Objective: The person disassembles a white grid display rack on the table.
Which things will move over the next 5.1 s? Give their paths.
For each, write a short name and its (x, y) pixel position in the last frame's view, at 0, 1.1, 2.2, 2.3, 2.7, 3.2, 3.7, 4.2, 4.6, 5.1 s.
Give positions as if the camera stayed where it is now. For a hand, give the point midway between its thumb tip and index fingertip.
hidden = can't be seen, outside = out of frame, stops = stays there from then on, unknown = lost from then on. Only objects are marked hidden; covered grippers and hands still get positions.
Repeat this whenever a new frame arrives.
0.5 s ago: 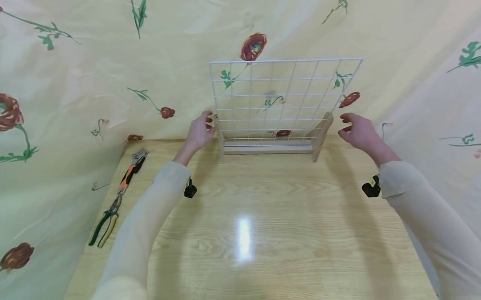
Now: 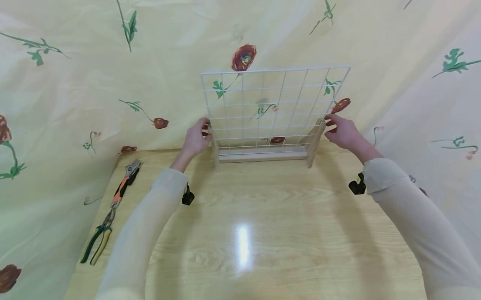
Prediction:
white wire grid panel: (269, 113) (268, 117) (268, 125) (267, 126) (267, 130) (266, 134) (265, 137) (263, 140) (261, 141) (259, 144)
wooden rack base: (263, 154) (263, 158) (263, 165) (263, 166) (263, 169) (262, 173) (261, 176) (260, 179) (257, 180) (255, 183)
left hand: (218, 129) (217, 134) (216, 145) (216, 146) (215, 151) (213, 156) (211, 161) (209, 164) (207, 167) (204, 170)
right hand: (333, 125) (331, 127) (332, 132) (332, 132) (332, 135) (332, 138) (331, 140) (329, 141) (326, 143) (323, 145)

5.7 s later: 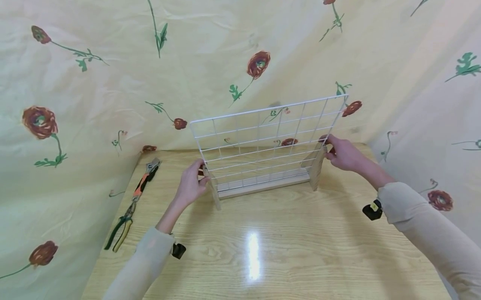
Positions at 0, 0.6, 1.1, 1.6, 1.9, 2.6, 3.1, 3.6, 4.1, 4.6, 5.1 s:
white wire grid panel: (268, 147) (263, 149) (260, 152) (256, 154) (254, 156) (247, 160) (243, 161) (242, 161) (242, 159) (243, 159) (242, 154)
wooden rack base: (264, 183) (261, 186) (258, 188) (255, 189) (254, 191) (249, 194) (247, 195) stops
left hand: (216, 172) (212, 174) (209, 177) (205, 180) (204, 182) (197, 187) (193, 189) stops
right hand: (330, 148) (328, 149) (324, 151) (321, 153) (319, 153) (313, 155) (309, 155) (280, 166) (250, 164) (249, 158) (251, 154)

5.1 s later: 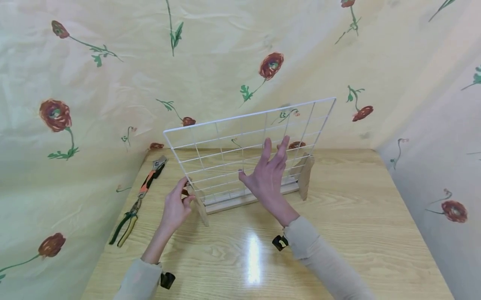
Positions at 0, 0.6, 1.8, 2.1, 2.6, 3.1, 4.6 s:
white wire grid panel: (252, 154) (252, 142) (252, 121) (255, 115) (267, 121) (295, 133) (321, 153)
left hand: (201, 189) (201, 188) (200, 189) (201, 189) (201, 189) (201, 189) (193, 196)
right hand: (260, 155) (260, 145) (264, 121) (266, 116) (280, 121) (302, 136) (325, 155)

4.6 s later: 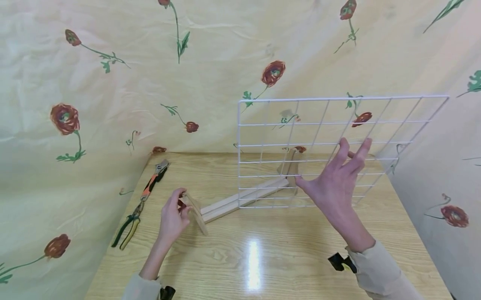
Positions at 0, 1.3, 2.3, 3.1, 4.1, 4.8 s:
white wire grid panel: (322, 157) (324, 158) (325, 158) (324, 162) (318, 166) (318, 168)
wooden rack base: (248, 197) (240, 197) (237, 197) (232, 198) (225, 197) (221, 196)
left hand: (197, 198) (192, 208) (190, 213) (187, 219) (184, 224) (182, 225)
right hand: (325, 159) (329, 159) (329, 161) (328, 163) (324, 168) (325, 170)

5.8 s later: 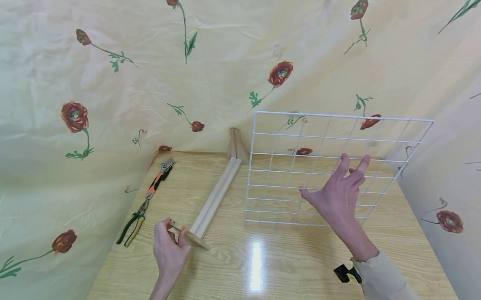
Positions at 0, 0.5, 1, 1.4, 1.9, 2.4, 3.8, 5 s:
white wire grid panel: (325, 171) (324, 171) (323, 173) (323, 174) (324, 175) (321, 179) (299, 191) (285, 192)
wooden rack base: (219, 194) (216, 194) (212, 194) (211, 194) (209, 192) (211, 189) (210, 185) (209, 185)
left hand: (185, 226) (184, 227) (184, 228) (183, 228) (186, 227) (190, 225) (192, 219) (192, 217)
right hand: (331, 173) (330, 174) (330, 176) (331, 178) (332, 179) (329, 181) (307, 183) (293, 183)

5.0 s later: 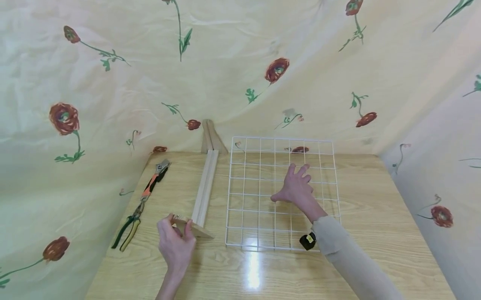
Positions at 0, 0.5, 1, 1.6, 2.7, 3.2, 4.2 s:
white wire grid panel: (283, 191) (281, 192) (278, 193) (277, 195) (272, 195) stops
right hand: (290, 181) (288, 182) (284, 182) (283, 183) (277, 184) stops

